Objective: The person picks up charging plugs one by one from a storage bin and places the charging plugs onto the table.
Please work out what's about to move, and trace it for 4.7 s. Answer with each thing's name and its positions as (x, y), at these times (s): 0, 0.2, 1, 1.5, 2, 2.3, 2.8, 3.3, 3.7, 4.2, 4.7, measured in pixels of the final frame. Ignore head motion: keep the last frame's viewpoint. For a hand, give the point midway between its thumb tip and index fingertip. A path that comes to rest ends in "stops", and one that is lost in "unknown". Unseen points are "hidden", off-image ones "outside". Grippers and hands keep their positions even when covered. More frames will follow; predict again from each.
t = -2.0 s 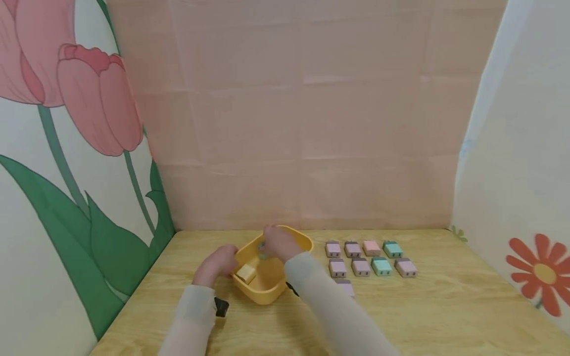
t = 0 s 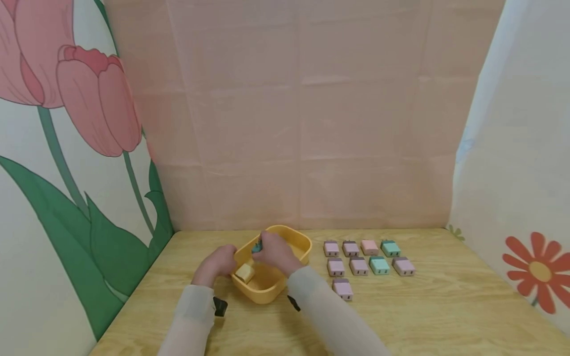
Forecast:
teal charging plug: (257, 248) (260, 242) (281, 242) (306, 249) (336, 264) (347, 266) (360, 269) (373, 286) (373, 290) stops
right hand: (272, 252) (274, 245) (292, 241) (317, 251) (347, 266) (359, 267) (377, 266) (380, 265) stops

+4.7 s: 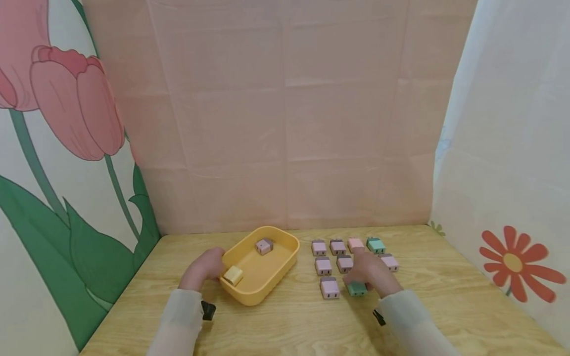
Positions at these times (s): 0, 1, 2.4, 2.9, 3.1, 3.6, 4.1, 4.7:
right hand: (366, 264) (368, 266) (321, 249) (251, 271) (248, 277) (251, 278) (253, 277) (256, 275)

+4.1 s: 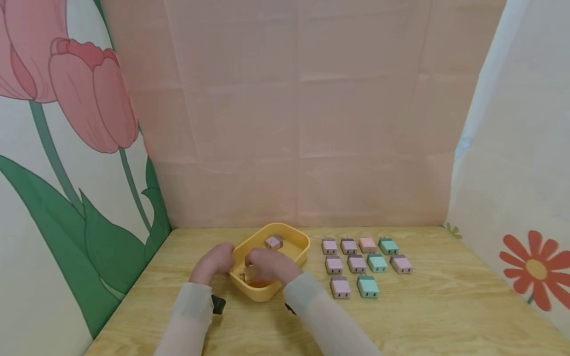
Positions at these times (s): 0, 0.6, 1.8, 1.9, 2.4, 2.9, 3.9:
yellow charging plug: (249, 274) (252, 269) (315, 249) (327, 248) (370, 258) (381, 266) (394, 288)
right hand: (263, 274) (266, 272) (331, 253) (342, 254) (386, 264) (400, 271) (404, 274)

